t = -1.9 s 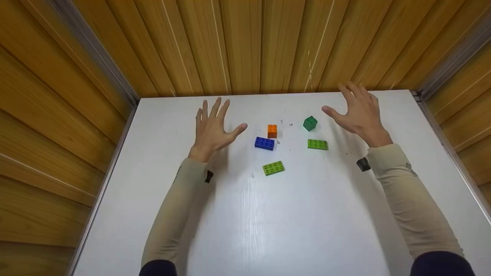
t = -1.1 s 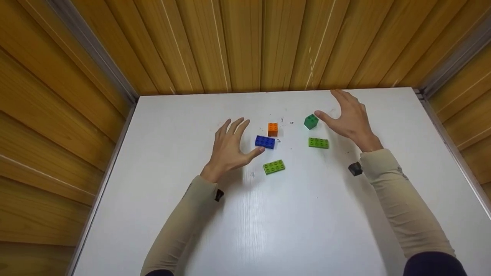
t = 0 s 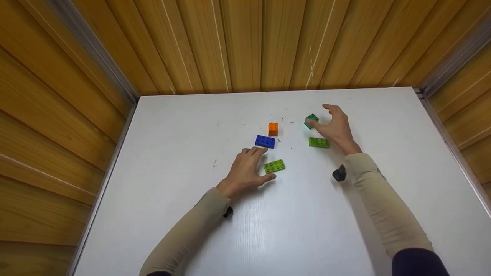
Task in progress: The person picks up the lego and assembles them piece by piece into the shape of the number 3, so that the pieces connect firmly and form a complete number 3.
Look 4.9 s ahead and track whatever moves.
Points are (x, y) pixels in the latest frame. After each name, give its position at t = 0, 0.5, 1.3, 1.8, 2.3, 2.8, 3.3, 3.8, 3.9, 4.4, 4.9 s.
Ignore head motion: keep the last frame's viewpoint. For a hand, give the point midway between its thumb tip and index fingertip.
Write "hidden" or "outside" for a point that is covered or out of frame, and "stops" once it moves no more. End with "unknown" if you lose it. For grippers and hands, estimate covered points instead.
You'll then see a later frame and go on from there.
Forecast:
dark green square lego brick: (311, 120) (311, 120) (312, 120) (311, 119) (310, 118) (303, 124) (296, 134) (289, 142) (288, 143) (284, 151) (281, 156)
right hand: (320, 114) (316, 120) (316, 121) (314, 119) (313, 118) (306, 125) (298, 135) (291, 143) (290, 145) (285, 153) (282, 158)

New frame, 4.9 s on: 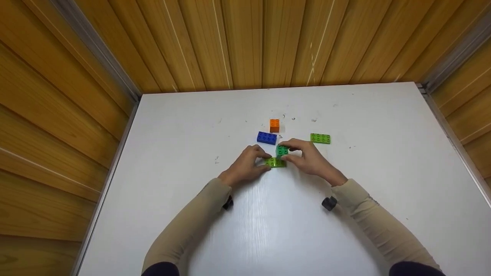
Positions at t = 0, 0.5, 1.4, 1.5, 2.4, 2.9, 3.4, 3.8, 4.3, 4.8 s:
left hand: (275, 165) (275, 165) (275, 165) (275, 165) (275, 165) (274, 163) (270, 144) (270, 139) stops

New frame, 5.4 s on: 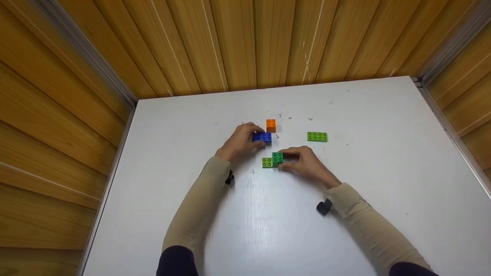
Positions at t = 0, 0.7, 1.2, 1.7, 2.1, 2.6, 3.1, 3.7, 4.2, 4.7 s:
blue rectangular lego brick: (262, 138) (263, 141) (266, 147) (271, 152) stops
left hand: (269, 140) (272, 145) (276, 151) (280, 156) stops

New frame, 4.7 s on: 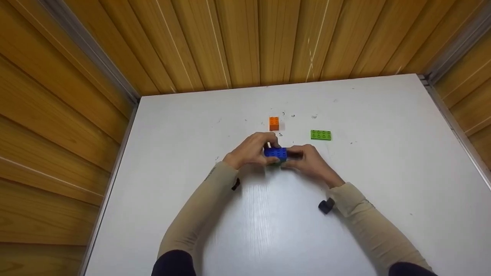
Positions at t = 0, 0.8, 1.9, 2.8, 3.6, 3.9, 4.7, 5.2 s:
right hand: (285, 161) (285, 161) (285, 161) (287, 136) (280, 123) stops

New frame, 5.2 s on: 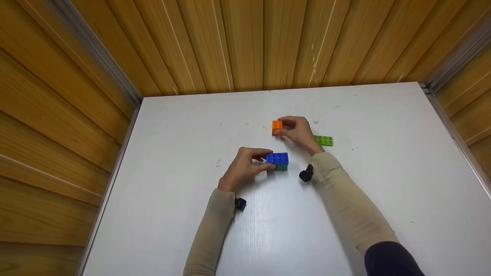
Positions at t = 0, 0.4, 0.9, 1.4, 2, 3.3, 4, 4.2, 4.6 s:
orange square lego brick: (277, 126) (279, 125) (282, 124) (282, 127) (283, 132) (282, 142) (282, 145) stops
left hand: (279, 162) (277, 160) (277, 156) stops
right hand: (281, 128) (282, 126) (285, 126) (286, 129) (286, 135) (285, 144) (285, 147) stops

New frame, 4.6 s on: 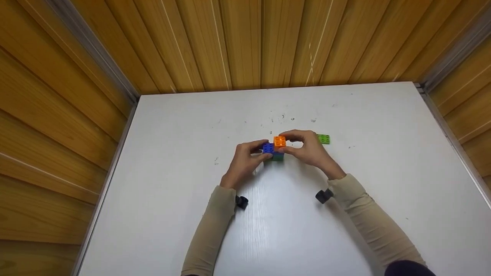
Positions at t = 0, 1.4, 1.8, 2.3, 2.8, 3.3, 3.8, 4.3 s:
right hand: (283, 145) (282, 146) (282, 146) (281, 146) (282, 145) (288, 144) (301, 141) (314, 138)

